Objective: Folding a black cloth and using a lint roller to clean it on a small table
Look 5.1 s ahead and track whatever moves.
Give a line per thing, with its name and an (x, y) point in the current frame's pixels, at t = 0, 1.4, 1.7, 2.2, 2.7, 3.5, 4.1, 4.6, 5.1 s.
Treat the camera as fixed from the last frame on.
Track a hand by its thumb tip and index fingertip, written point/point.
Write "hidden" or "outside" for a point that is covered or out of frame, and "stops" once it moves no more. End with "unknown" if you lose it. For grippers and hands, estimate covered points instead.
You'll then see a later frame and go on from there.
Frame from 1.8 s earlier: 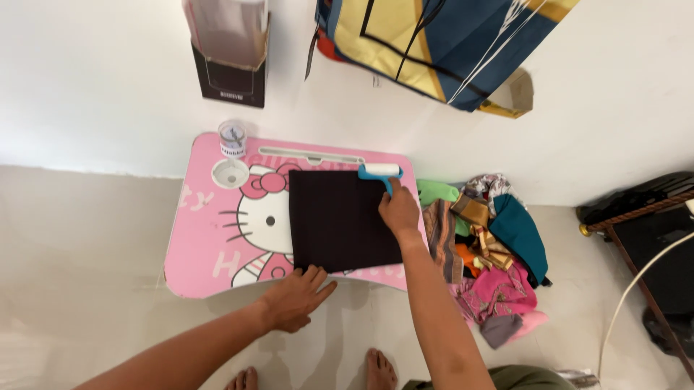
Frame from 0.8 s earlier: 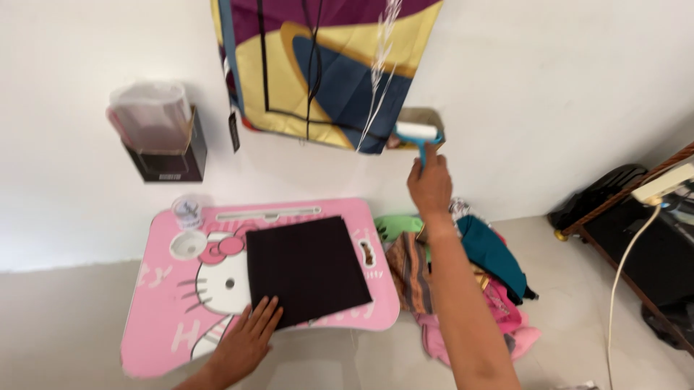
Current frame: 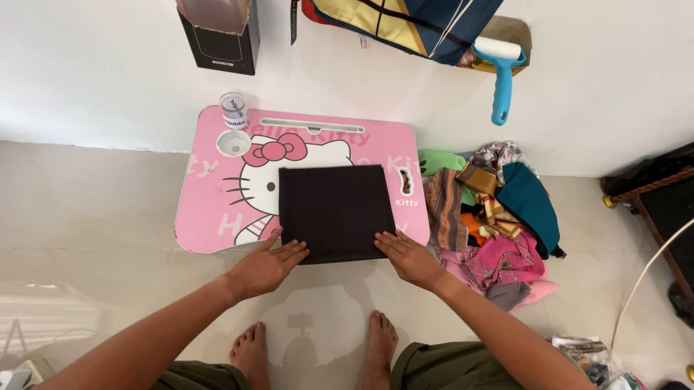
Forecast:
black cloth: (336, 213) (333, 173) (333, 177) (339, 185) (339, 185) (330, 175) (330, 182) (328, 181) (326, 186)
blue lint roller: (502, 67) (502, 67) (502, 67) (502, 67) (506, 68) (295, 184) (291, 171) (304, 197) (330, 178)
left hand: (289, 267)/(305, 253) (300, 186)/(287, 179) (304, 202)/(292, 181) (300, 212)/(283, 189) (303, 227)/(298, 207) (296, 248)/(293, 230) (297, 248)/(299, 230) (301, 249)/(293, 228) (326, 247)/(325, 223)
right hand: (387, 253)/(375, 242) (345, 182)/(353, 160) (363, 194)/(377, 174) (443, 179)/(453, 167) (506, 85)/(518, 73) (305, 189)/(302, 178) (295, 180)/(300, 174) (308, 208)/(315, 204) (331, 187)/(338, 184)

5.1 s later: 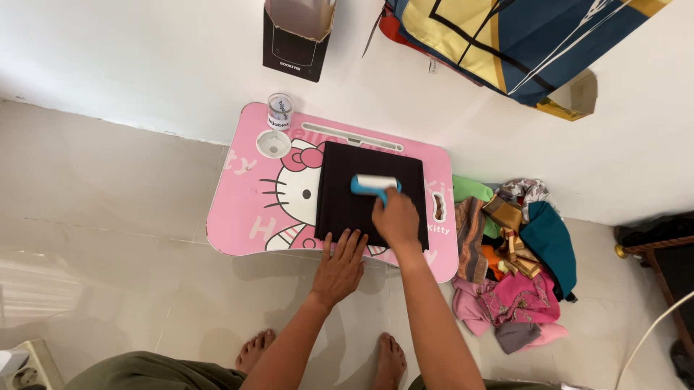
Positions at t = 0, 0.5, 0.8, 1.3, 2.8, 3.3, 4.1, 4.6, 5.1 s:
black cloth: (370, 198) (373, 195) (372, 196) (371, 195) (380, 200) (380, 200) (383, 230) (382, 208) (374, 200)
blue lint roller: (378, 192) (390, 225) (413, 214) (419, 207) (582, 101) (568, 112) stops
left hand: (362, 261)/(366, 236) (360, 263)/(370, 240) (357, 265)/(374, 244) (356, 264)/(374, 243) (358, 259)/(354, 223) (340, 254)/(349, 225) (342, 258)/(346, 249) (348, 138)/(342, 141) (347, 147)/(342, 140)
right hand: (379, 201)/(384, 198) (392, 236)/(396, 231) (413, 224)/(419, 220) (419, 220)/(424, 212) (575, 117)/(590, 106) (504, 164)/(528, 147) (446, 266)/(432, 254) (450, 167)/(444, 154) (427, 162)/(424, 151)

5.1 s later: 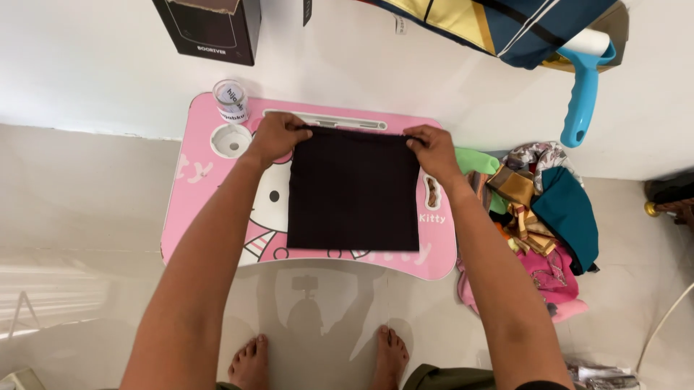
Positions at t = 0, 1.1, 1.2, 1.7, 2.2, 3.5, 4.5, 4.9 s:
black cloth: (354, 190) (351, 205) (352, 206) (351, 207) (347, 206) (340, 220) (325, 216) (320, 211)
blue lint roller: (586, 66) (586, 66) (586, 66) (586, 66) (586, 66) (575, 68) (302, 196) (343, 210)
left hand: (311, 135)/(305, 126) (297, 238)/(296, 233) (299, 239)/(300, 229) (334, 236)/(327, 201) (343, 256)/(328, 214) (307, 243)/(302, 195) (326, 273)/(322, 245) (327, 271)/(322, 244)
right hand: (409, 141)/(404, 128) (415, 228)/(404, 225) (416, 227)/(405, 224) (388, 215)/(389, 196) (364, 216)/(385, 178) (558, 95)/(610, 83) (320, 205)/(312, 189) (362, 217)/(354, 203)

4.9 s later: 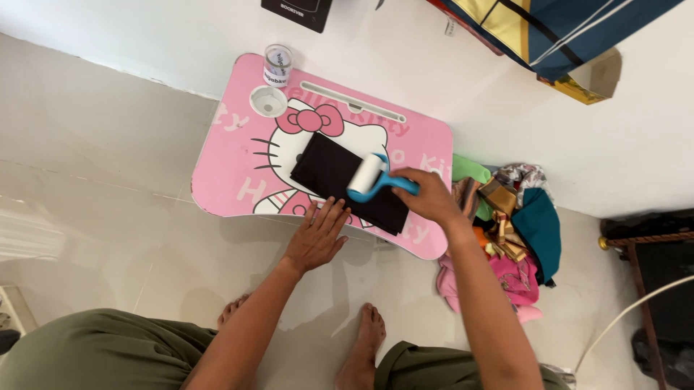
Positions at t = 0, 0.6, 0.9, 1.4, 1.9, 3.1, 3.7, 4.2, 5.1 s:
black cloth: (347, 182) (349, 188) (349, 191) (355, 186) (355, 186) (354, 196) (355, 185) (356, 189) (358, 190)
blue lint roller: (380, 179) (351, 184) (331, 175) (427, 225) (352, 157) (342, 180) (414, 226) (637, 128) (587, 97)
left hand: (348, 236)/(350, 209) (303, 198)/(287, 171) (311, 207)/(305, 178) (324, 214)/(320, 187) (342, 227)/(341, 203) (326, 215)/(318, 189) (353, 228)/(359, 204) (345, 225)/(348, 208) (349, 230)/(354, 208)
right hand: (393, 189)/(389, 175) (367, 195)/(360, 180) (346, 185)/(337, 170) (445, 236)/(436, 224) (366, 167)/(362, 152) (357, 192)/(350, 176) (431, 240)/(424, 222) (615, 163)/(642, 147) (463, 178)/(486, 166)

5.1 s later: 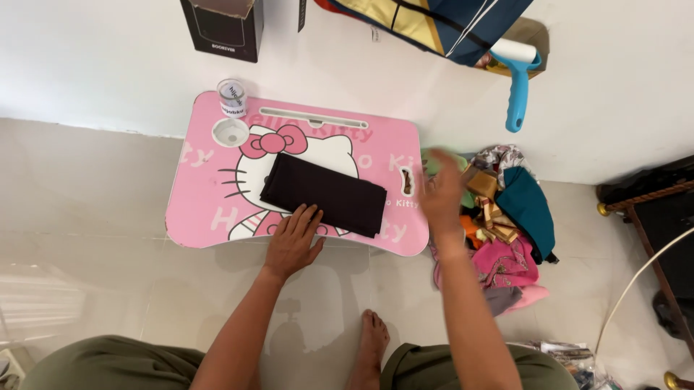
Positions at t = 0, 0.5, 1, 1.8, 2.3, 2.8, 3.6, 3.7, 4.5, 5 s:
black cloth: (324, 195) (323, 207) (332, 215) (338, 197) (333, 196) (303, 183) (302, 180) (303, 180) (299, 184) (290, 184)
left hand: (323, 235)/(322, 213) (312, 237)/(319, 224) (297, 233)/(302, 225) (306, 162)/(302, 155) (368, 210)/(348, 181) (362, 232)/(328, 163) (299, 178)/(303, 171) (298, 186)/(295, 176) (279, 199)/(276, 180) (277, 202)/(270, 184)
right hand: (415, 165)/(432, 150) (358, 242)/(348, 225) (380, 242)/(368, 228) (385, 187)/(380, 182) (389, 189)/(385, 182) (343, 146)/(343, 147) (316, 218)/(333, 182) (316, 220)/(329, 183) (307, 209)/(326, 179) (298, 200)/(308, 169)

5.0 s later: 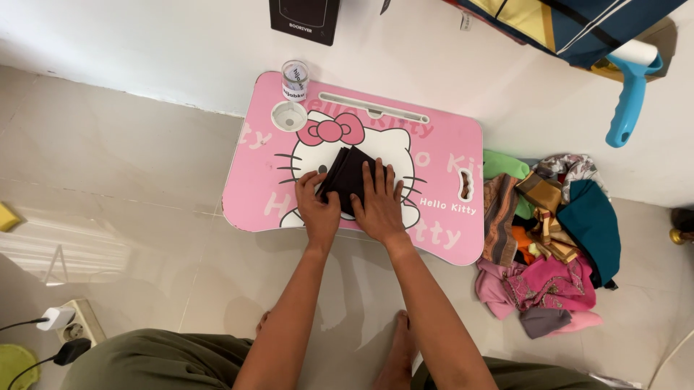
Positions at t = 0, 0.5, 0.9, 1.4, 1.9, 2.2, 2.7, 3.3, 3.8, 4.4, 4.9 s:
black cloth: (349, 180) (355, 180) (363, 182) (366, 176) (365, 174) (365, 175) (375, 178) (361, 181) (352, 183) stops
blue lint roller: (634, 73) (634, 73) (634, 73) (634, 73) (634, 73) (634, 73) (642, 66) (442, 189) (350, 188) (353, 163) (364, 158)
left hand: (330, 195)/(325, 177) (351, 173)/(344, 149) (350, 172)/(340, 149) (362, 211)/(370, 175) (361, 205)/(362, 174) (354, 197)/(349, 171) (347, 194)/(347, 167) (341, 194)/(342, 170) (284, 183)/(281, 164) (392, 232)/(382, 198) (393, 232)/(381, 198)
right hand: (351, 196)/(364, 164) (347, 199)/(372, 163) (410, 194)/(435, 172) (386, 211)/(398, 195) (386, 203)/(383, 196) (390, 208)/(385, 195) (614, 96)/(651, 90) (466, 206)/(465, 187) (374, 195)/(369, 186) (379, 176)/(375, 159) (385, 168)/(384, 155)

